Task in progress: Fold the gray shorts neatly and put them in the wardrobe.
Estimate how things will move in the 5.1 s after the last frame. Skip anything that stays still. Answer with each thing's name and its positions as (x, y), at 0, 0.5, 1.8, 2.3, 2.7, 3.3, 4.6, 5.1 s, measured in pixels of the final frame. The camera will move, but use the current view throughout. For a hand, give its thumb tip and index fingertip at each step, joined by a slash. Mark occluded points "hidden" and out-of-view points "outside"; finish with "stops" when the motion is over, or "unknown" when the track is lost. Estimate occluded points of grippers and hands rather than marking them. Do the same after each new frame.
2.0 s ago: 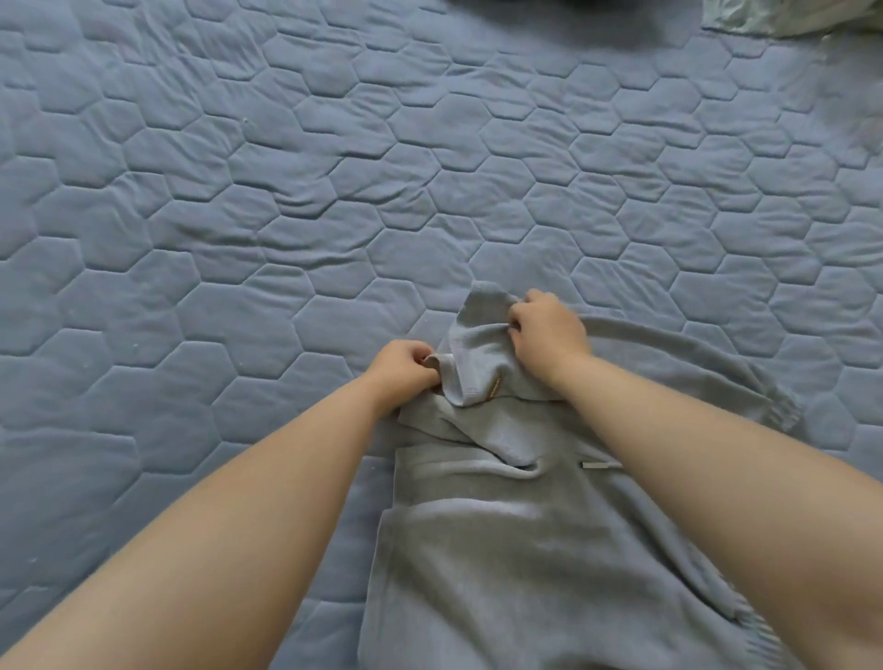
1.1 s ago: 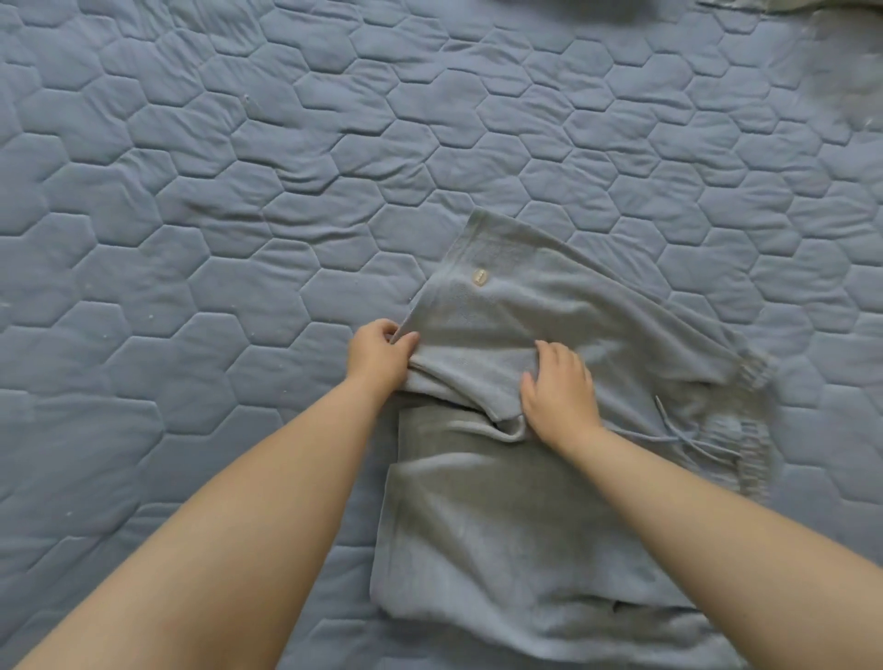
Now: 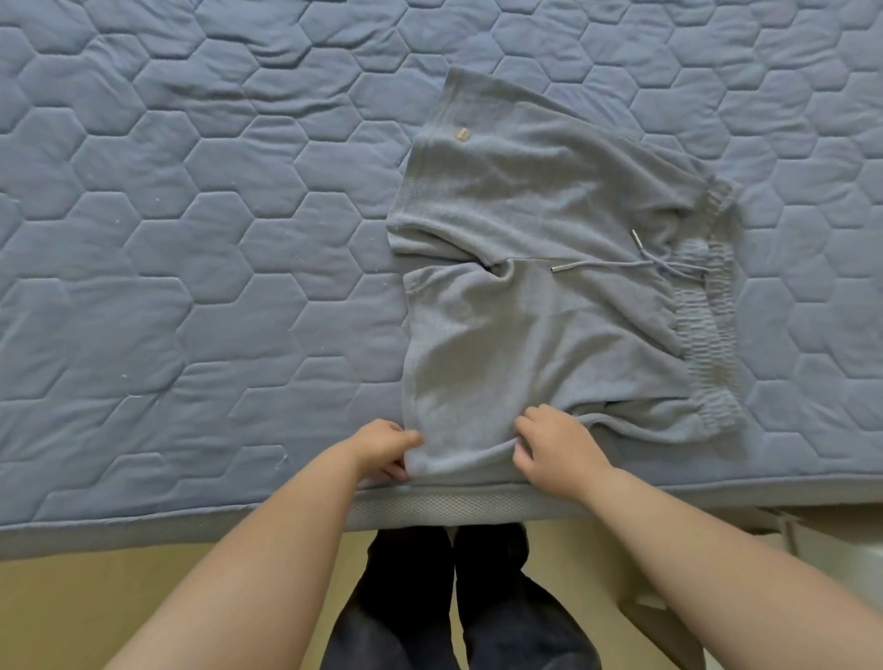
gray shorts: (552, 283) (553, 289) (610, 313) (620, 216) (581, 220) (645, 287) (638, 285) (635, 285)
left hand: (420, 442)/(413, 451) (413, 451)/(402, 433) (431, 356)/(426, 366) (531, 1)/(526, 16) (486, 254)/(481, 286) (514, 364)/(526, 375) (496, 374)/(494, 378) (511, 330)/(505, 334)
right hand: (520, 443)/(533, 451) (606, 474)/(604, 466) (791, 413)/(765, 404) (790, 217)/(772, 211) (680, 308)/(666, 339) (767, 334)/(770, 358) (582, 363)/(573, 355) (583, 345)/(570, 351)

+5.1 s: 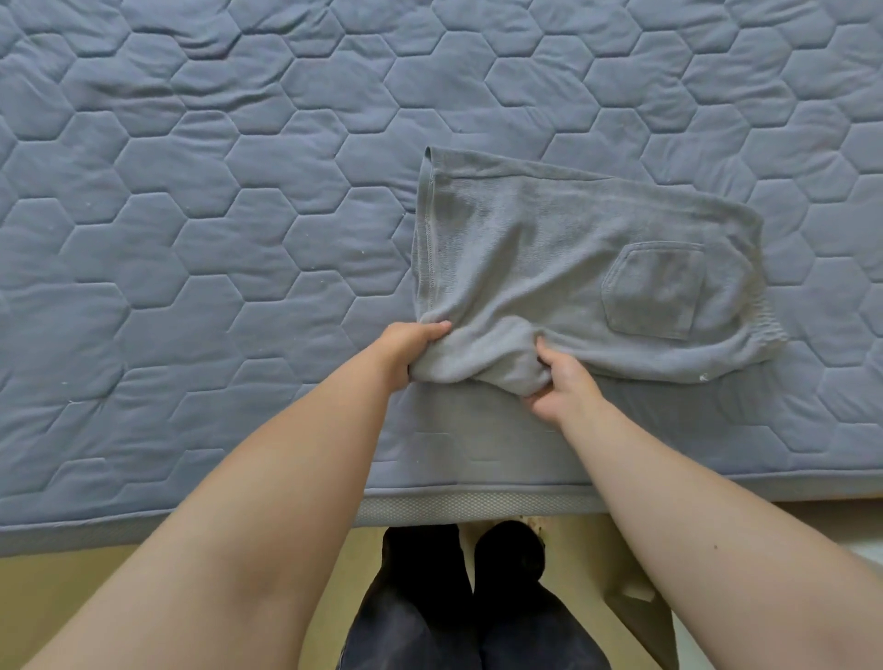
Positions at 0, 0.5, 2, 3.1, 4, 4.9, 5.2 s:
gray shorts: (579, 273) (572, 284) (528, 284) (550, 287) (491, 293) (550, 292) (540, 292)
left hand: (452, 326)/(448, 330) (424, 327)/(409, 278) (571, 291)/(535, 280) (598, 312)/(600, 254) (459, 272)/(445, 265) (478, 251)/(441, 235) (466, 254)/(455, 261)
right hand: (530, 339)/(515, 345) (576, 340)/(577, 358) (620, 308)/(644, 292) (645, 284)/(649, 281) (562, 320)/(566, 311) (643, 316)/(672, 326) (563, 301)/(582, 307)

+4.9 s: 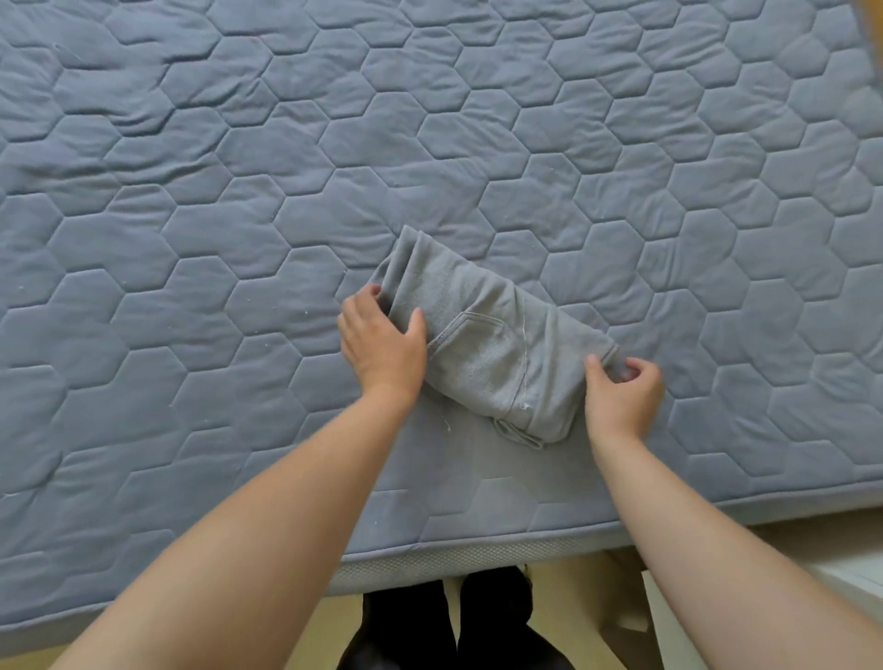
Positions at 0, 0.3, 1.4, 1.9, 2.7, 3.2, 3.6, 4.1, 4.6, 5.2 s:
gray shorts: (494, 338) (485, 339) (493, 360) (531, 373) (510, 393) (516, 389) (517, 390) (514, 391) (499, 383) (510, 394)
left hand: (417, 306)/(379, 292) (408, 307)/(397, 316) (446, 352)/(441, 352) (461, 361)/(470, 373) (540, 382)/(538, 336) (531, 369)/(522, 326) (524, 367)/(522, 327) (406, 366)/(397, 362) (380, 344)/(378, 363) (440, 362)/(427, 365)
right hand: (588, 355)/(618, 361) (509, 346)/(529, 349) (621, 283)/(609, 303) (597, 382)/(567, 383) (611, 332)/(615, 338) (646, 336)/(644, 351) (618, 374)/(618, 400) (526, 370)/(549, 338) (489, 380)/(510, 344) (559, 392)/(551, 408)

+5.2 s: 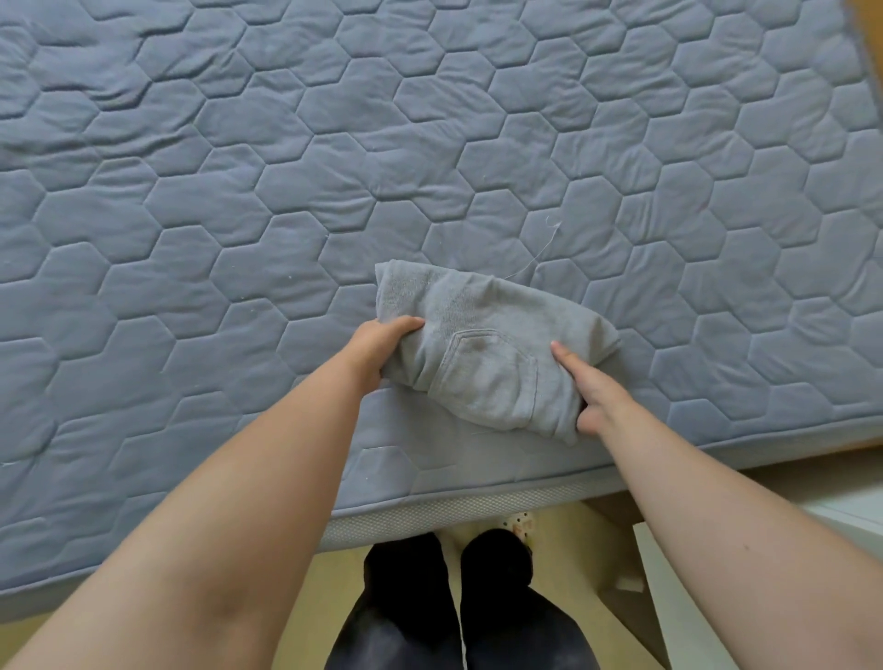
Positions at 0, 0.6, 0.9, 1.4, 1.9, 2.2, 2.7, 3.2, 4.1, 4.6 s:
gray shorts: (494, 348) outside hidden hidden hidden hidden hidden hidden hidden hidden
left hand: (423, 319)/(412, 325) (716, 127)/(724, 146) unknown
right hand: (541, 343)/(535, 362) outside unknown

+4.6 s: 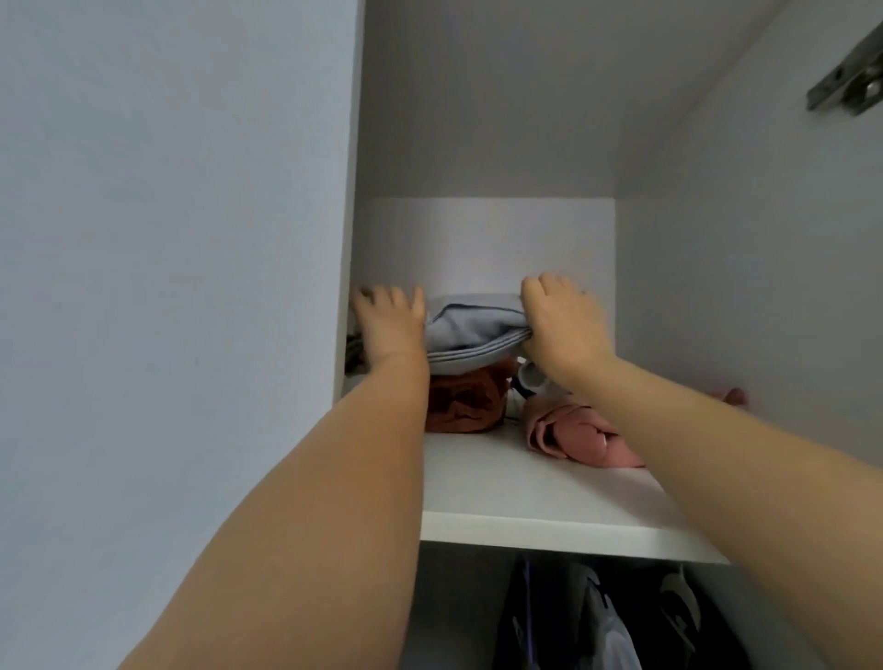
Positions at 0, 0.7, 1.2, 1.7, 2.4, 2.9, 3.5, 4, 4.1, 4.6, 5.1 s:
gray shorts: (466, 334) (463, 428) (464, 431) (463, 432) (423, 460) (423, 460) (423, 460) (423, 460) (423, 460) (423, 460) hidden
left hand: (397, 316)/(410, 281) (433, 398)/(423, 398) (431, 394)/(410, 390) (443, 404)/(413, 388) (523, 541)/(539, 511) unknown
right hand: (535, 342)/(534, 302) (514, 458)/(490, 414) (535, 444)/(484, 414) (488, 410)/(481, 418) (629, 527)/(645, 536) unknown

